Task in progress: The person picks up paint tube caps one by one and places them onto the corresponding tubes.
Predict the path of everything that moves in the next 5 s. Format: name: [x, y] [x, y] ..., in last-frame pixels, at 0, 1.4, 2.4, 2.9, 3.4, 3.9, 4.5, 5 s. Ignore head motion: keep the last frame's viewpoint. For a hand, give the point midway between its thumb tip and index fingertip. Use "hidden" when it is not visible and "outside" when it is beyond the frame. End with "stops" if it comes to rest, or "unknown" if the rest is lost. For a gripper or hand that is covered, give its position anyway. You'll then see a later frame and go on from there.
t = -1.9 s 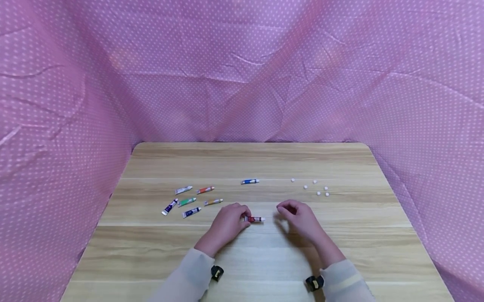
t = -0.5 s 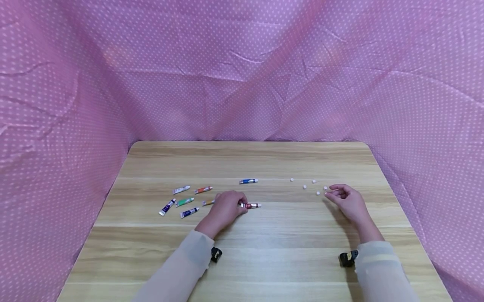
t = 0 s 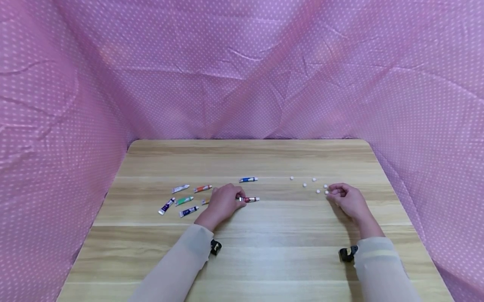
red paint tube: [250, 200] [248, 188] stops
small white tube cap: [327, 192] [327, 192] [332, 189] [338, 188] [340, 186] [341, 188] [337, 186] [329, 183]
left hand: [243, 202] [240, 187] [214, 191] [184, 194] [166, 203] [162, 208] [157, 209] [163, 202]
right hand: [324, 192] [322, 192] [328, 189] [332, 187] [334, 184] [336, 186] [332, 186] [324, 183]

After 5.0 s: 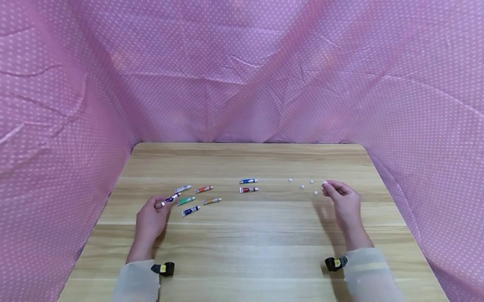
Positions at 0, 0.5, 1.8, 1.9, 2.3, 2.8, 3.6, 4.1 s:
purple paint tube: [169, 200] [189, 197] [232, 204] [234, 204] [241, 205] [246, 208] [249, 210] [252, 211]
small white tube cap: [325, 182] [307, 187] [279, 197] [276, 198] [266, 201] [259, 205] [261, 208] [263, 210]
left hand: [166, 200] [185, 200] [226, 206] [227, 206] [235, 207] [239, 209] [242, 212] [245, 213]
right hand: [320, 182] [304, 186] [275, 197] [272, 198] [262, 201] [256, 206] [257, 209] [259, 209]

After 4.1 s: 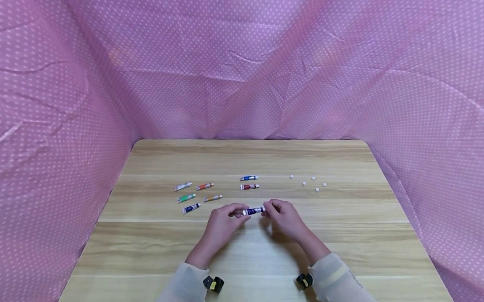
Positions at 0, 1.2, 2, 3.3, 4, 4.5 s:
purple paint tube: [253, 211] [252, 210] [255, 214] [254, 214] [251, 206] [250, 200]
small white tube cap: [264, 209] [264, 209] [265, 212] [263, 214] [260, 204] [258, 199]
left hand: [246, 213] [245, 212] [248, 215] [250, 214] [245, 208] [244, 201]
right hand: [260, 208] [260, 210] [262, 213] [262, 216] [280, 204] [308, 185]

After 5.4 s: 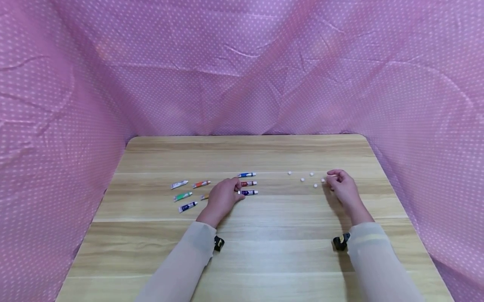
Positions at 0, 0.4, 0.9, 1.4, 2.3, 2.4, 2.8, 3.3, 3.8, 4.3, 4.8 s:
small white tube cap: [323, 180] [323, 180] [323, 180] [323, 182] [327, 182] [327, 181] [337, 178] [340, 178] [340, 179] [337, 179] [330, 182]
left hand: [240, 193] [239, 194] [229, 192] [209, 196] [182, 213] [182, 212] [184, 211] [186, 213] [184, 210] [184, 206] [186, 205]
right hand: [323, 175] [319, 180] [317, 182] [318, 182] [320, 181] [322, 180] [330, 176] [334, 176] [334, 177] [332, 177] [325, 180]

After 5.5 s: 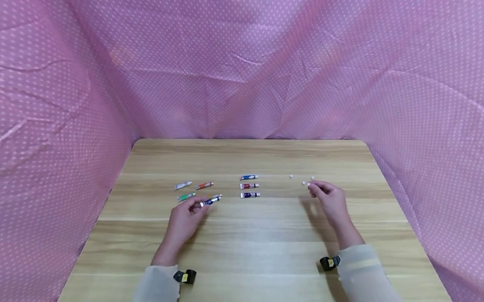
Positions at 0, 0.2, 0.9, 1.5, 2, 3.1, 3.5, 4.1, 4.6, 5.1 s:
dark blue paint tube: [210, 201] [218, 203] [228, 206] [241, 207] [249, 210] [252, 212] [254, 214] [251, 210] stops
small white tube cap: [309, 185] [302, 186] [286, 194] [272, 201] [265, 206] [262, 209] [264, 211] [262, 208] stops
left hand: [205, 203] [213, 204] [222, 209] [234, 209] [243, 212] [245, 214] [247, 215] [245, 212] stops
right hand: [305, 183] [298, 185] [282, 194] [269, 200] [263, 207] [259, 209] [262, 212] [261, 204] [258, 206] [258, 207]

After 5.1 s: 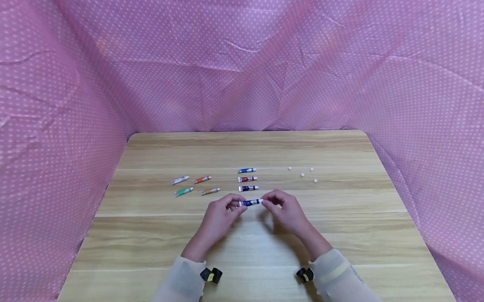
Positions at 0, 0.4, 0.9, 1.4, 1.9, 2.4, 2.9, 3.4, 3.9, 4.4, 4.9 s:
left hand: [243, 204] [246, 206] [250, 212] [251, 211] [249, 209] [244, 209] [244, 205] [242, 200] [242, 200] [235, 199] [211, 196]
right hand: [258, 202] [260, 203] [264, 208] [264, 208] [269, 201] [301, 179] [319, 173] [316, 177] [313, 180] stops

